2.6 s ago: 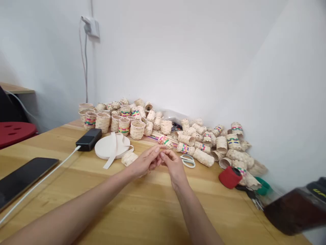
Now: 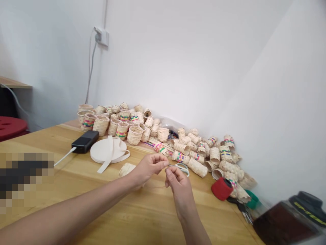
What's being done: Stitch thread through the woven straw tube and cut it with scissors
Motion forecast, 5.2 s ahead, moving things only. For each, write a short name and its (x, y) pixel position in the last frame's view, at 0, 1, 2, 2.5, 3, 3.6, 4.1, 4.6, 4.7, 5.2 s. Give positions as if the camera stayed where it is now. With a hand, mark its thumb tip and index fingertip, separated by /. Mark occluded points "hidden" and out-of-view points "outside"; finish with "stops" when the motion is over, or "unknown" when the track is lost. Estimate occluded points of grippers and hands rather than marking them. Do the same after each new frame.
white-handled scissors: (181, 169) (181, 169) (181, 169) (181, 169) (181, 169) (181, 169) (174, 167) (175, 168) (176, 170) (177, 174)
thin red sewing thread with needle: (168, 167) (154, 178) (150, 168) (153, 178) (150, 170) (148, 171) (152, 181) (152, 180) (153, 181) (154, 183)
left hand: (170, 163)/(166, 166) (151, 159)/(151, 160) (148, 166)/(148, 171) (147, 158)/(146, 159) (153, 165)/(155, 166) (150, 171)/(149, 176) (151, 167)/(148, 171) (152, 164)/(148, 168) (152, 165)/(148, 168) (154, 167)/(149, 170)
right hand: (168, 168)/(165, 174) (161, 158)/(160, 147) (153, 168)/(151, 161) (159, 162)/(157, 165) (152, 165)/(152, 173) (150, 168)/(149, 170) (181, 171)/(176, 167) (186, 175)/(177, 165) (185, 179)/(177, 169) (181, 177)/(179, 173)

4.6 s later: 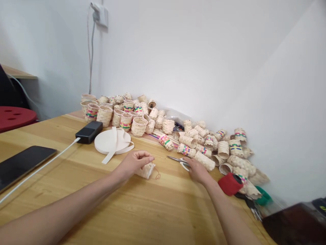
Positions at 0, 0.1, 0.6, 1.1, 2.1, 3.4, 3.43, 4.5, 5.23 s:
white-handled scissors: (181, 162) (182, 164) (183, 168) (181, 169) (170, 184) (191, 173) (192, 173) (200, 177) (200, 177)
thin red sewing thread with needle: (157, 174) (158, 175) (160, 178) (160, 176) (157, 168) (156, 171) (155, 171) (153, 165) (157, 166)
right hand: (192, 169)/(183, 159) (192, 173)/(183, 163) (188, 171)/(185, 167) (181, 173)/(181, 165) (164, 196)/(162, 177) (193, 175)/(190, 166) (196, 176)/(192, 167) (156, 160)/(154, 161) (160, 160)/(158, 165)

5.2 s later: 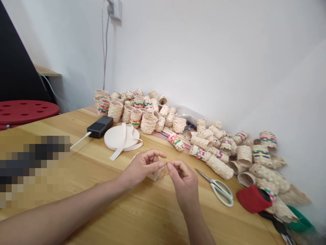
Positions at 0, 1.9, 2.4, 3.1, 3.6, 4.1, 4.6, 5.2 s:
left hand: (165, 163)/(165, 158) (163, 154)/(159, 155) (163, 155)/(159, 156) (163, 156)/(160, 158) (167, 161)/(165, 164) (173, 159)/(171, 162) stops

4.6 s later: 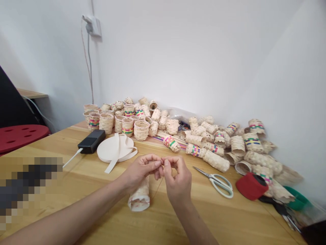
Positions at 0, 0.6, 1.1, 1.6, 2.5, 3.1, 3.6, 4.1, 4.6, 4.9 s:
thin red sewing thread with needle: (160, 179) (161, 179) (161, 180) (161, 180) (161, 174) (158, 164) (158, 162) (156, 163) (157, 166) (160, 174)
left hand: (162, 162)/(162, 165) (163, 163)/(162, 166) (163, 164)/(162, 166) (163, 164)/(163, 166) (158, 158)/(159, 157) (158, 161)/(159, 163) (156, 157)/(160, 156) (154, 154)/(155, 159) (159, 157)/(157, 162) (161, 159)/(158, 164)
right hand: (168, 161)/(165, 163) (167, 162)/(164, 163) (167, 161)/(165, 164) (166, 161)/(164, 165) (163, 160)/(160, 163) (159, 162)/(157, 166) (159, 161)/(157, 165) (158, 163)/(159, 157) (159, 162)/(157, 159) (161, 154)/(158, 154)

